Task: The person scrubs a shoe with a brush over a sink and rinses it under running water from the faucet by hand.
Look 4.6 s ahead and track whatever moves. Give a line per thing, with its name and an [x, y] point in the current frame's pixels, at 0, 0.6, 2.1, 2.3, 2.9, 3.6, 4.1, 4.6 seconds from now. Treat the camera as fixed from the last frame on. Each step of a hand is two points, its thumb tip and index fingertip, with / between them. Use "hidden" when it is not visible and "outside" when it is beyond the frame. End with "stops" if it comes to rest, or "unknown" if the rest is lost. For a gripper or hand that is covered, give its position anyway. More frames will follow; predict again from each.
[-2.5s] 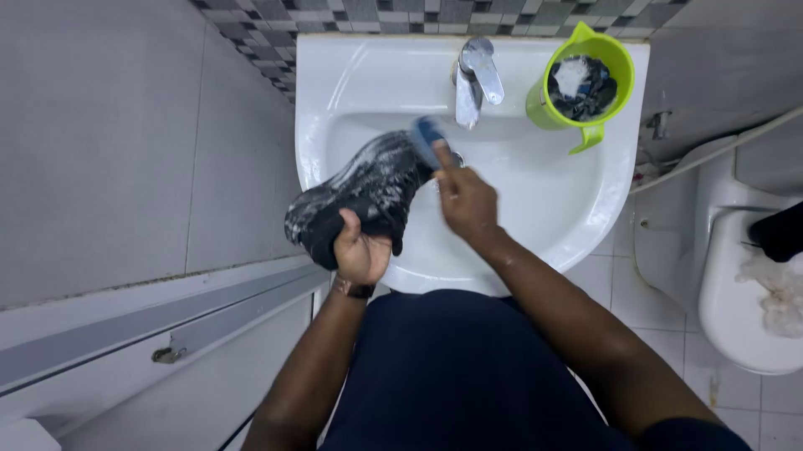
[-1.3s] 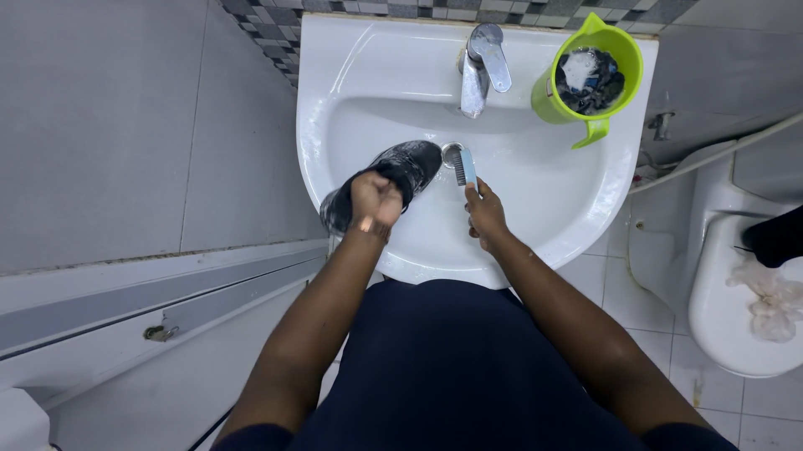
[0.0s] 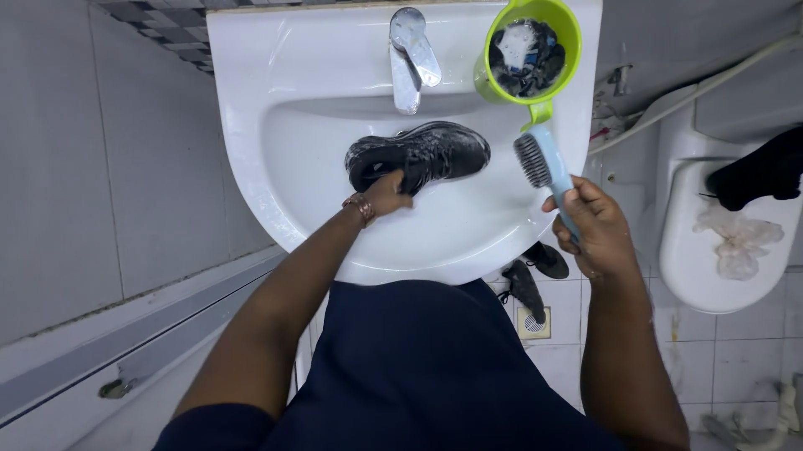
soapy black sneaker: [419, 155] [422, 145] [329, 174] [293, 170] [269, 139] [304, 160] [287, 156] [278, 156]
blue scrub brush: [550, 172] [510, 64] [512, 4] [511, 11] [425, 24] [323, 74] [310, 105] [313, 142]
left hand: [412, 203]/[412, 187] [390, 153]/[396, 151] [265, 204]/[310, 180] [226, 221]/[273, 189] [245, 200]/[273, 168] [274, 206]/[302, 187] [261, 198]/[288, 178] [280, 201]/[300, 186]
right hand: [568, 190]/[553, 180] [519, 78]/[524, 70] [531, 25]/outside [527, 29]/[526, 0] [447, 59]/[444, 15] [338, 109]/[330, 67] [332, 137]/[319, 97] [332, 170]/[321, 129]

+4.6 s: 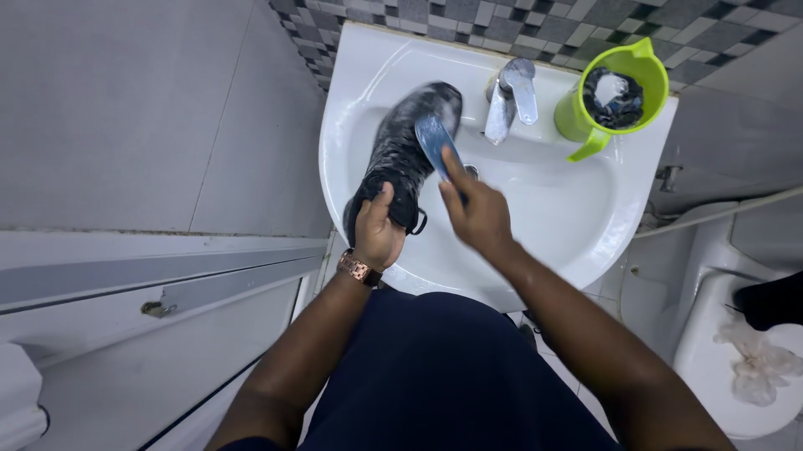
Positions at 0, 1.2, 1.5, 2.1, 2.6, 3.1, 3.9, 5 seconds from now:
soapy black sneaker: [401, 153] [433, 168] [428, 158] [440, 160] [433, 146] [439, 129] [436, 94] [429, 99]
blue scrub brush: [439, 150] [492, 98] [468, 156] [493, 122] [479, 144] [470, 166] [456, 169] [464, 195]
left hand: [388, 190]/[407, 184] [378, 178]/[402, 167] [372, 171]/[400, 159] [377, 172]/[400, 168] [370, 164]/[391, 159] [374, 155]/[400, 145] [366, 128]/[397, 109] [357, 127]/[389, 110]
right hand: [445, 179]/[449, 142] [483, 134]/[503, 96] [466, 190]/[481, 154] [490, 151]/[513, 118] [478, 179]/[494, 143] [474, 197]/[488, 160] [464, 206]/[473, 163] [470, 223]/[479, 185]

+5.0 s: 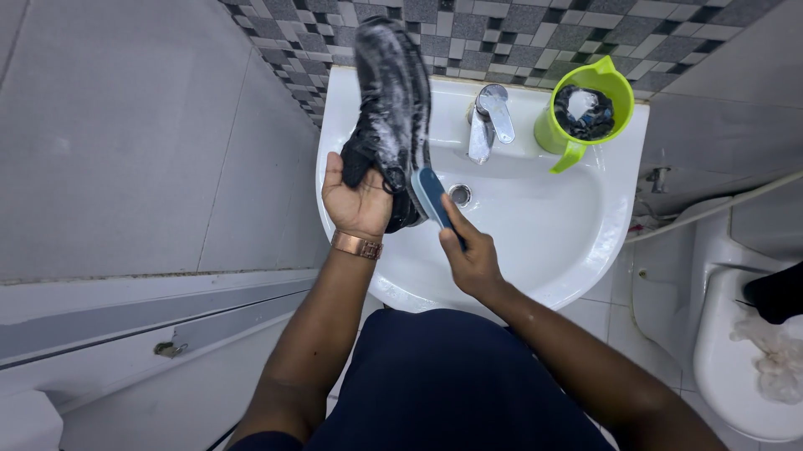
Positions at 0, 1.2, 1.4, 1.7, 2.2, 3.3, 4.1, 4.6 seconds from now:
soapy black sneaker: [391, 121] [386, 147] [400, 157] [381, 146] [369, 137] [384, 127] [358, 101] [363, 100]
blue scrub brush: [435, 204] [465, 189] [433, 184] [429, 204] [414, 184] [436, 146] [434, 183] [422, 184]
left hand: [330, 153]/[356, 135] [414, 197]/[414, 191] [428, 213]/[431, 210] [413, 204]/[402, 175] [410, 208]/[402, 174] [407, 220]/[414, 171] [338, 189]/[377, 120] [331, 182]/[375, 112]
right hand: [443, 229]/[448, 194] [467, 216]/[482, 178] [438, 212]/[442, 176] [432, 231]/[436, 193] [421, 214]/[426, 175] [439, 189]/[453, 144] [430, 229]/[449, 174] [426, 232]/[437, 173]

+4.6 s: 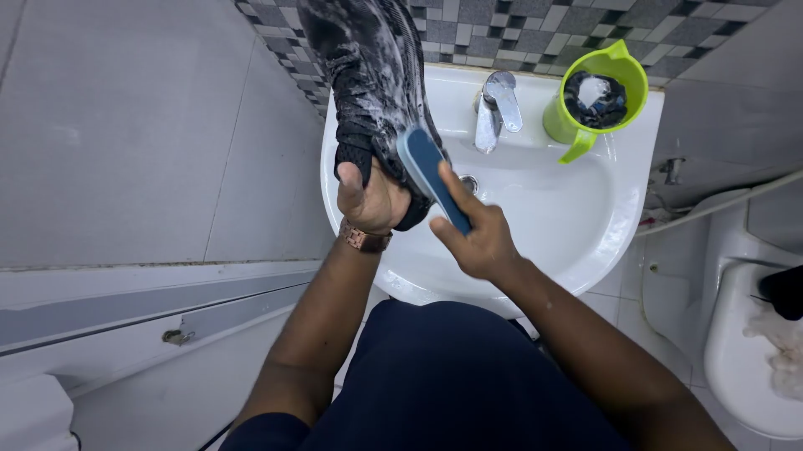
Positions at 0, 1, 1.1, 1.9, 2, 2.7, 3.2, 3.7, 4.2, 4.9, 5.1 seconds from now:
soapy black sneaker: [375, 90] [367, 92] [381, 94] [367, 80] [376, 87] [372, 83] [417, 158] [447, 210] [439, 197] [428, 186] [417, 174]
blue scrub brush: [433, 175] [437, 202] [441, 195] [444, 157] [459, 176] [445, 131] [503, 197] [511, 181] [606, 94] [589, 97] [474, 176]
left hand: [342, 172]/[386, 103] [316, 138]/[373, 96] [331, 143]/[384, 101] [325, 139]/[373, 89] [325, 143]/[374, 92] [322, 139]/[377, 95] [363, 173]/[393, 143] [450, 223]/[446, 212] [433, 206]/[438, 197] [435, 192]/[442, 191] [449, 199]/[446, 178]
right hand: [435, 223]/[448, 164] [440, 238]/[448, 185] [442, 233]/[454, 183] [447, 193]/[465, 139] [448, 208]/[469, 153] [444, 173]/[461, 119] [494, 211]/[508, 186] [510, 206]/[521, 179] [603, 119]/[621, 100] [587, 116]/[602, 93] [496, 196]/[493, 161]

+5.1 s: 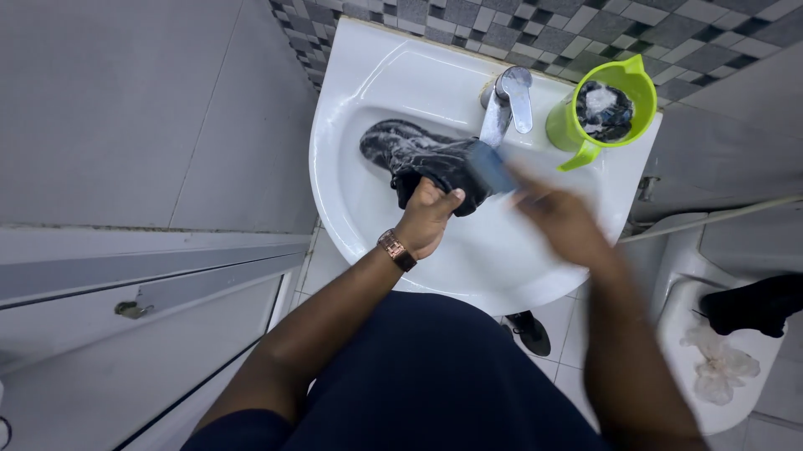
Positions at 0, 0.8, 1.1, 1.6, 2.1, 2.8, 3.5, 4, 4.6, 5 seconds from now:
soapy black sneaker: [427, 159] [409, 135] [412, 138] [418, 144] [450, 159] [437, 168] [431, 172] [431, 176] [434, 184] [435, 187]
blue scrub brush: [494, 172] [445, 147] [456, 187] [450, 193] [440, 168] [476, 197] [477, 169] [480, 173] [470, 199] [461, 194]
left hand: [459, 191]/[456, 167] [453, 197]/[448, 163] [454, 199]/[447, 170] [450, 199]/[443, 169] [436, 200]/[436, 168] [455, 216]/[452, 175] [465, 214]/[458, 186] [463, 220]/[458, 189] [456, 232]/[457, 202] [447, 229]/[450, 206]
right hand: [517, 197]/[517, 157] [444, 173]/[451, 133] [454, 214]/[461, 172] [456, 225]/[462, 186] [438, 199]/[450, 155] [476, 226]/[486, 187] [470, 194]/[485, 156] [475, 196]/[488, 163] [470, 212]/[479, 184] [458, 201]/[468, 179]

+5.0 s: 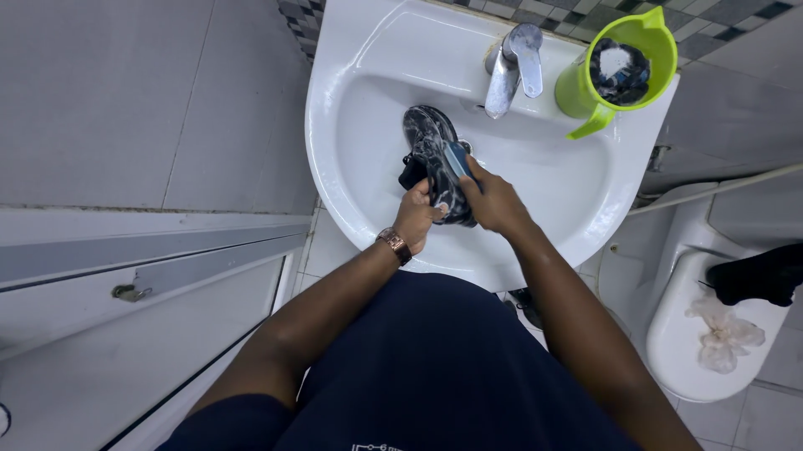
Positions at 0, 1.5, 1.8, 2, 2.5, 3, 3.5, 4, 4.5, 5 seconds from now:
soapy black sneaker: [434, 160] [429, 181] [437, 173] [432, 178] [438, 175] [438, 180] [445, 172] [441, 166] [459, 171] [464, 173]
blue scrub brush: [462, 167] [438, 154] [448, 207] [443, 153] [459, 204] [453, 143] [457, 183] [461, 193] [502, 192] [524, 184]
left hand: [447, 204]/[450, 180] [424, 191]/[417, 197] [424, 192]/[418, 196] [425, 193]/[417, 199] [429, 191]/[417, 194] [433, 193]/[421, 194] [439, 194]/[430, 195] [437, 198]/[440, 186] [457, 198]/[446, 195] [468, 181]/[457, 195]
right hand: [459, 174]/[469, 151] [441, 177]/[445, 147] [453, 223]/[457, 192] [445, 174]/[451, 144] [465, 225]/[468, 193] [455, 160]/[460, 130] [461, 200]/[469, 177] [463, 204]/[467, 186] [504, 200]/[512, 186] [526, 196]/[534, 181]

